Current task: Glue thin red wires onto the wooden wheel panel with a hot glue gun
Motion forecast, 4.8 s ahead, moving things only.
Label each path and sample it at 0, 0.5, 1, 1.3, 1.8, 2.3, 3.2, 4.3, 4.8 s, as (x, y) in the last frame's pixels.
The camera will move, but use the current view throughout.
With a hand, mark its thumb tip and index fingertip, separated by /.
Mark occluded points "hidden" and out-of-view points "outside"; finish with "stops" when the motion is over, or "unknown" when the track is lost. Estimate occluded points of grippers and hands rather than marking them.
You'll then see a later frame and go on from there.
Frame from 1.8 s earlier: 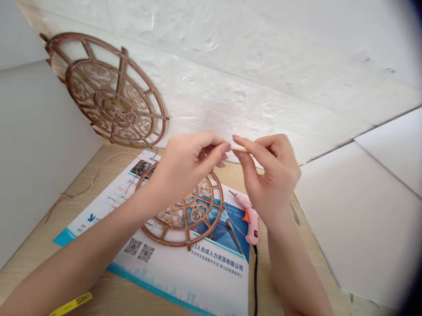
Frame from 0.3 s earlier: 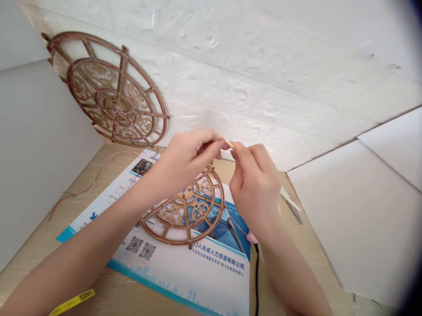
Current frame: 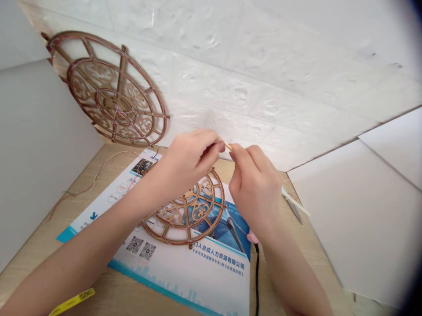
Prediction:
pink hot glue gun: (253, 237) (253, 237) (253, 237) (253, 237) (253, 237) (253, 237) (254, 213) (257, 217) (215, 251)
long thin wooden stick: (229, 147) (229, 147) (231, 145) (233, 147) (225, 152) (262, 169) (239, 181) stops
left hand: (218, 144)/(222, 154) (217, 144)/(221, 156) (221, 137)/(225, 150) (227, 141)/(225, 145) (217, 139)/(213, 152) (191, 145)/(187, 142) (170, 217)/(169, 206) (182, 233)/(183, 221) (187, 227)/(194, 217)
right hand: (239, 156)/(226, 147) (238, 155)/(223, 153) (235, 149)/(226, 148) (234, 148)/(231, 149) (226, 150)/(222, 157) (252, 150)/(248, 148) (252, 214)/(255, 227) (275, 210)/(265, 202) (242, 194)/(235, 197)

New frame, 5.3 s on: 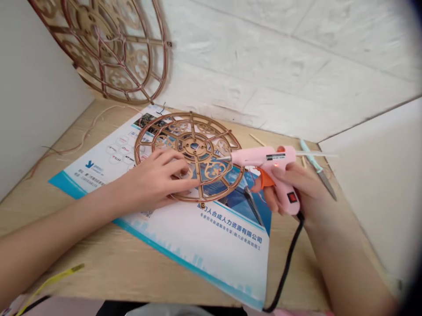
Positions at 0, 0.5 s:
right hand: (270, 166)/(255, 169) (261, 177)/(264, 205)

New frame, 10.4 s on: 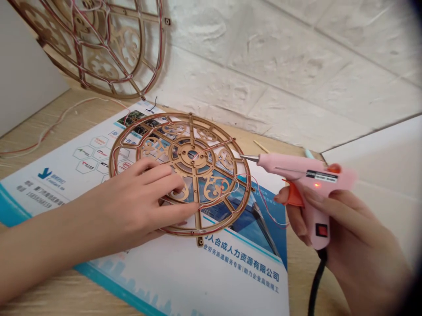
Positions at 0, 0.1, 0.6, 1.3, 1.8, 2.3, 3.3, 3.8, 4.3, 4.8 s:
pink hot glue gun: (313, 183) (313, 181) (290, 185) (287, 185) (284, 184) (287, 185) (291, 183) (290, 183) (318, 182) (312, 178)
right hand: (298, 183)/(286, 187) (297, 181)/(288, 187) (275, 184)/(271, 191) (275, 183)/(273, 194) (270, 181)/(272, 195) (274, 184)/(274, 198) (280, 182)/(278, 196) (278, 183)/(276, 198) (306, 181)/(291, 189) (301, 175)/(291, 202)

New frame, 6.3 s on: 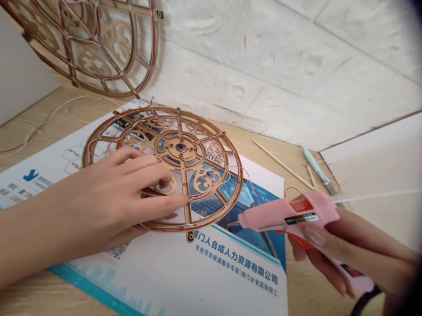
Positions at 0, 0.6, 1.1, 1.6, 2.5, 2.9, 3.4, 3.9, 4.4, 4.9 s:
pink hot glue gun: hidden (303, 225) (307, 223) (354, 196) (328, 195) (316, 195) (310, 163) (306, 152) (285, 153) (278, 156)
wooden wheel panel with red wires: (179, 151) (180, 151) (180, 151) (179, 152) (190, 163) (194, 164) (194, 168) (191, 169) (188, 172) (188, 171)
left hand: (160, 199)/(184, 202) (162, 198)/(182, 201) (166, 210)/(184, 202) (165, 208)/(186, 203) (168, 213)/(193, 216) (176, 220)/(196, 210) (177, 236)/(188, 200) (149, 133)/(132, 160) (157, 148)/(156, 152) (177, 244)/(215, 189)

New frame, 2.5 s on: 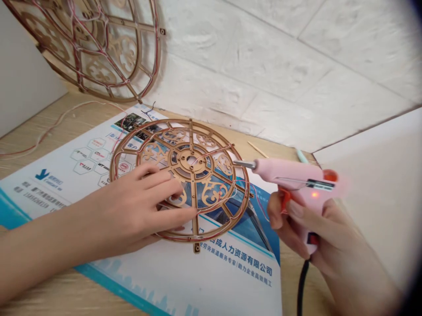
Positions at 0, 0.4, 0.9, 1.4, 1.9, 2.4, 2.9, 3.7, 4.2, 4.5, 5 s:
pink hot glue gun: (310, 189) (297, 188) (287, 161) (291, 152) (274, 153) (268, 156) (267, 157) (266, 158) (291, 158) (287, 155) (268, 161)
left hand: (171, 208)/(194, 212) (178, 216)/(196, 206) (179, 230)/(189, 198) (154, 136)/(139, 160) (163, 149)/(161, 153) (180, 237)/(213, 186) (181, 241)/(220, 190) (182, 268)/(219, 199) (184, 266)/(217, 202) (187, 287)/(222, 223) (190, 285)/(225, 224)
right hand: (283, 198)/(274, 220) (276, 188)/(262, 218) (258, 149)/(249, 178) (272, 148)/(262, 144) (252, 153)/(250, 163) (246, 156)/(242, 166) (246, 156)/(239, 167) (247, 158)/(237, 169) (274, 150)/(259, 158) (274, 151)/(260, 146) (244, 173)/(240, 166)

